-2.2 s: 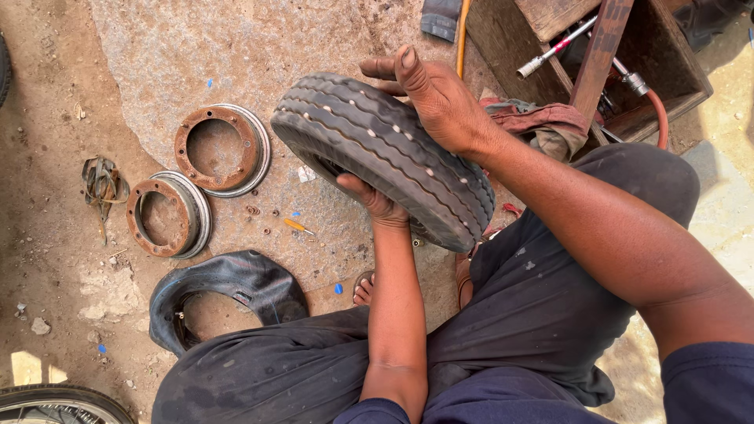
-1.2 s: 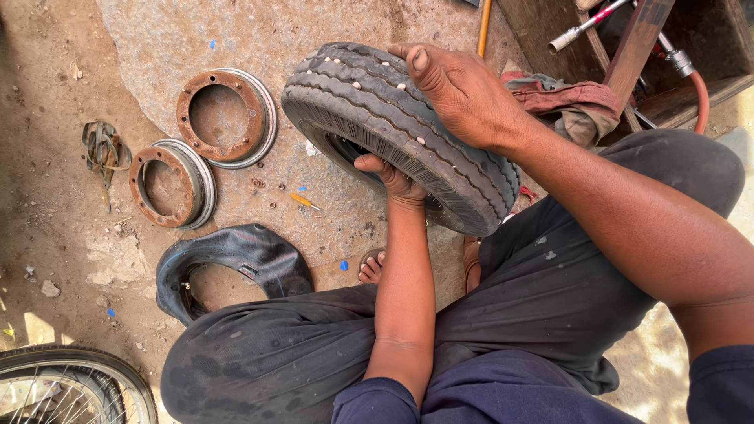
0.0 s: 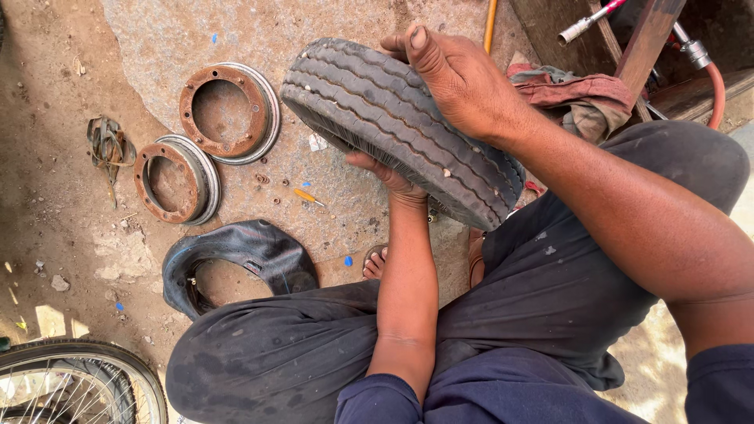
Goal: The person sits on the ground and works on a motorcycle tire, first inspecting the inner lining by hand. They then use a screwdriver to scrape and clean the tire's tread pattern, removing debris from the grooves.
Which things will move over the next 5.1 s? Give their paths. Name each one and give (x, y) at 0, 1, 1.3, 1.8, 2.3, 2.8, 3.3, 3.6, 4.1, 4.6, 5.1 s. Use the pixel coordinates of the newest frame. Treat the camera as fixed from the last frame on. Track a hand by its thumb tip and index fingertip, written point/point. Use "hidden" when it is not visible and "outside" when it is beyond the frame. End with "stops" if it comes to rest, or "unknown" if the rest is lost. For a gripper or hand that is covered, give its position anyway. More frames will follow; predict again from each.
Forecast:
small black rubber tire: (403, 133) (391, 130) (409, 115) (407, 116) (414, 121) (426, 109) (418, 100) (403, 105) (394, 91) (389, 85) (387, 83)
red-handled screwdriver: hidden hidden hidden hidden hidden hidden outside outside (524, 120) (426, 125) (440, 114)
left hand: (347, 159)/(384, 105) (377, 101)/(403, 78) (381, 88)/(402, 67) (357, 88)/(375, 71) (358, 92)/(376, 74) (350, 82)/(370, 60) (347, 76)/(374, 46) (337, 98)/(366, 64) (322, 80)/(362, 48) (323, 80)/(359, 49) (323, 82)/(358, 59)
right hand: (420, 42)/(392, 48) outside outside outside outside outside outside outside (516, 140)/(509, 93) (442, 138)/(416, 108) (440, 121)/(425, 101)

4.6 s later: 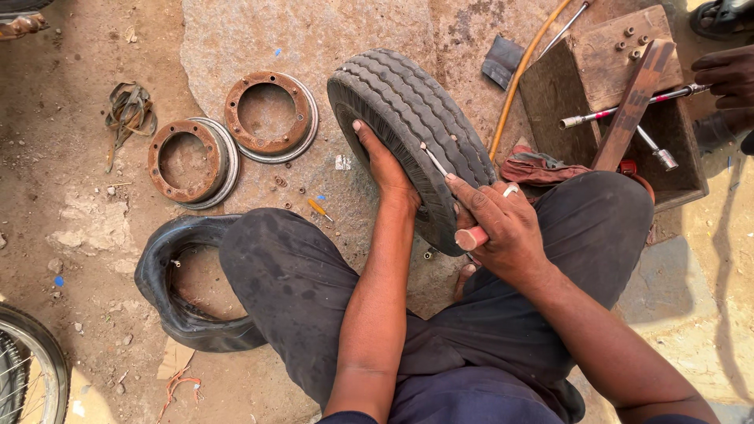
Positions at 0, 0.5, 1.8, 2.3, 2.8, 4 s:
red-handled screwdriver: (452, 194) (469, 188) (488, 184) (500, 196) (497, 157) (506, 220)
left hand: (355, 126)/(390, 111) (355, 128)/(386, 118) (355, 130)/(392, 115) (360, 131)/(392, 116) (347, 133)/(376, 119) (347, 120)/(381, 104)
right hand: (462, 209)/(450, 177) (466, 194)/(459, 173) (481, 190)/(487, 164) (493, 194)/(502, 173) (498, 161)/(492, 148) (504, 224)/(494, 212)

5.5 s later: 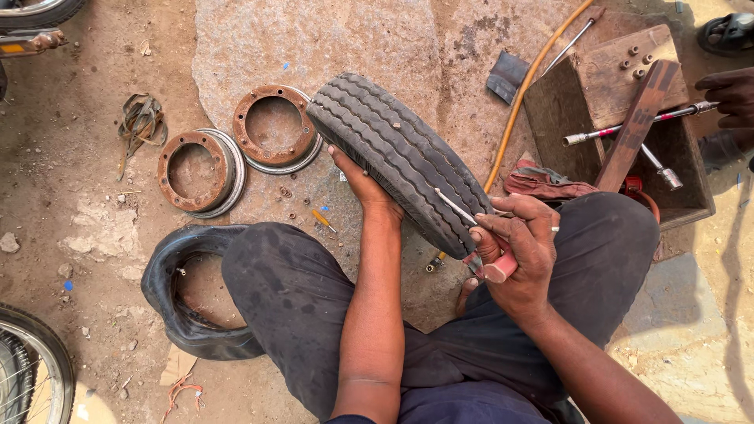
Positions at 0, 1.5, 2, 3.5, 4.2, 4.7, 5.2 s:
small black rubber tire: (399, 165) (433, 197) (407, 160) (419, 166) (417, 172) (413, 169) (412, 175)
red-handled screwdriver: (477, 232) (498, 231) (471, 226) (528, 215) (498, 174) (527, 220) (500, 209)
left hand: (329, 152)/(358, 126) (368, 157)/(408, 142) (363, 152)/(398, 134) (386, 163)/(411, 148) (394, 171)/(419, 157) (379, 169)/(396, 159) (374, 169)/(392, 158)
right hand: (471, 231)/(485, 217) (495, 234)/(499, 218) (466, 232)/(467, 213) (515, 216)/(527, 201) (496, 181)/(503, 161) (517, 225)/(527, 207) (497, 213)/(502, 194)

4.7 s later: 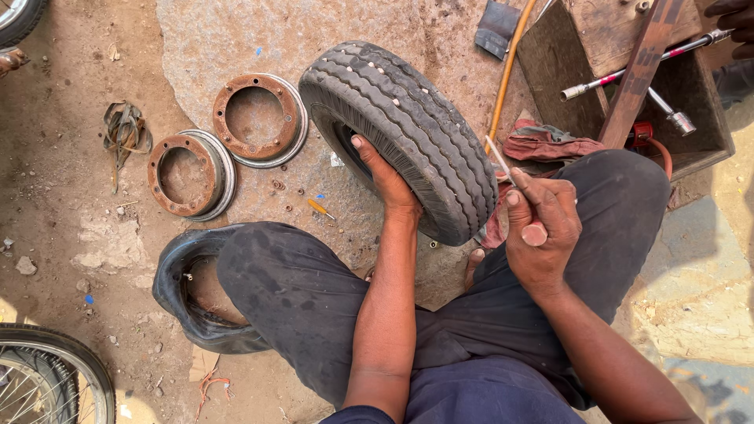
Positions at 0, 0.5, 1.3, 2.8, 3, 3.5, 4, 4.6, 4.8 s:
small black rubber tire: (398, 141) (398, 148) (406, 164) (407, 163) (408, 160) (406, 161) (412, 163) (425, 169) (428, 171)
red-handled screwdriver: (515, 186) (485, 177) (491, 153) (466, 192) (489, 173) (489, 180) (510, 180) (494, 170) (504, 159)
left hand: (359, 147)/(381, 132) (354, 148)/(377, 132) (328, 154)/(375, 128) (352, 154)/(388, 132) (356, 154)/(383, 146) (355, 155)/(389, 136) (354, 155)/(385, 137) (377, 149)/(410, 139) (380, 152)/(415, 137)
right hand: (505, 193)/(513, 172) (482, 182)/(485, 162) (490, 164)/(489, 141) (464, 193)/(468, 172) (488, 181)/(491, 162) (481, 182)/(491, 163) (509, 184)/(508, 165) (495, 179)/(493, 161) (514, 174)/(510, 152)

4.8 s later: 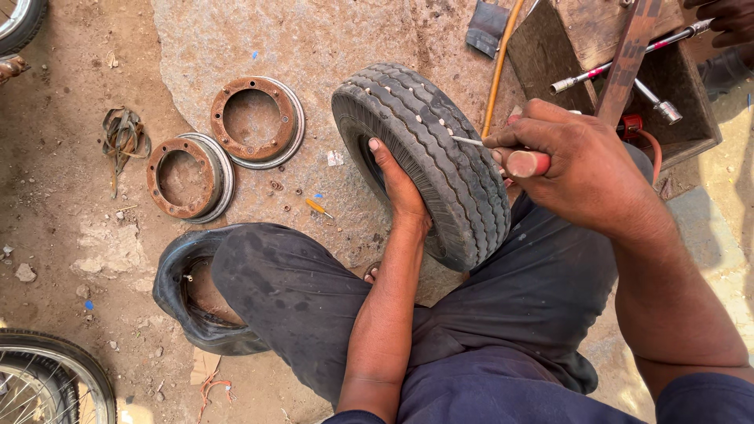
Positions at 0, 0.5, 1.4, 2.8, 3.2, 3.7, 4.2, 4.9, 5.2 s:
small black rubber tire: (421, 165) (419, 165) (416, 164) (425, 162) (423, 162) (421, 173) (410, 150) (406, 144) (405, 143)
red-handled screwdriver: (495, 150) (479, 171) (478, 167) (474, 143) (462, 153) (458, 221) (468, 185) (464, 195) (457, 184)
left hand: (371, 147)/(407, 131) (382, 146)/(421, 136) (379, 148)/(412, 134) (386, 147)/(421, 132) (385, 148)/(423, 135) (342, 127)/(383, 108) (367, 128)/(399, 117) (357, 134)/(392, 120) (358, 135)/(390, 121)
right hand: (505, 164)/(501, 142) (479, 182)/(483, 156) (473, 175)/(477, 151) (475, 153)/(485, 143) (459, 160)/(465, 143) (457, 247)/(458, 210) (470, 197)/(469, 175) (465, 211)/(464, 191) (457, 191)/(458, 174)

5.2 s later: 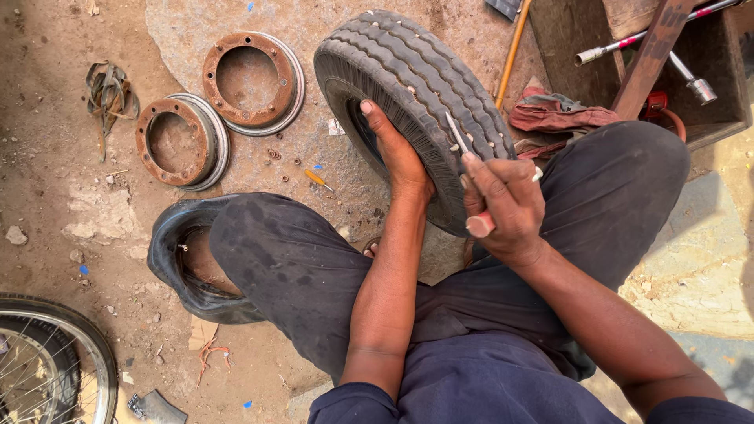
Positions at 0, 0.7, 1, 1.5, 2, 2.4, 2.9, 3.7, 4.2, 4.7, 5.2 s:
small black rubber tire: (412, 121) (407, 125) (399, 126) (390, 128) (389, 133) (384, 126) (400, 130) (399, 131) (394, 137) (390, 136) (386, 135)
red-handled screwdriver: (469, 168) (481, 184) (478, 170) (492, 174) (467, 182) (479, 166) (513, 176) (513, 176) (505, 175) (498, 172) (477, 160)
left hand: (364, 111)/(398, 97) (349, 111)/(379, 99) (342, 118)/(368, 108) (321, 124)/(354, 94) (319, 131)/(352, 103) (319, 123)/(350, 99) (336, 116)/(366, 99) (336, 126)/(363, 111) (328, 135)/(355, 106) (324, 138)/(345, 111) (325, 146)/(346, 113)
right hand: (468, 176)/(471, 158) (479, 192)/(478, 170) (475, 169)/(478, 156) (484, 178)/(492, 162) (460, 180)/(460, 162) (467, 172)/(472, 153) (518, 182)/(516, 173) (506, 179)/(510, 167) (506, 166)/(504, 168) (498, 168)/(502, 166) (468, 175)/(479, 151)

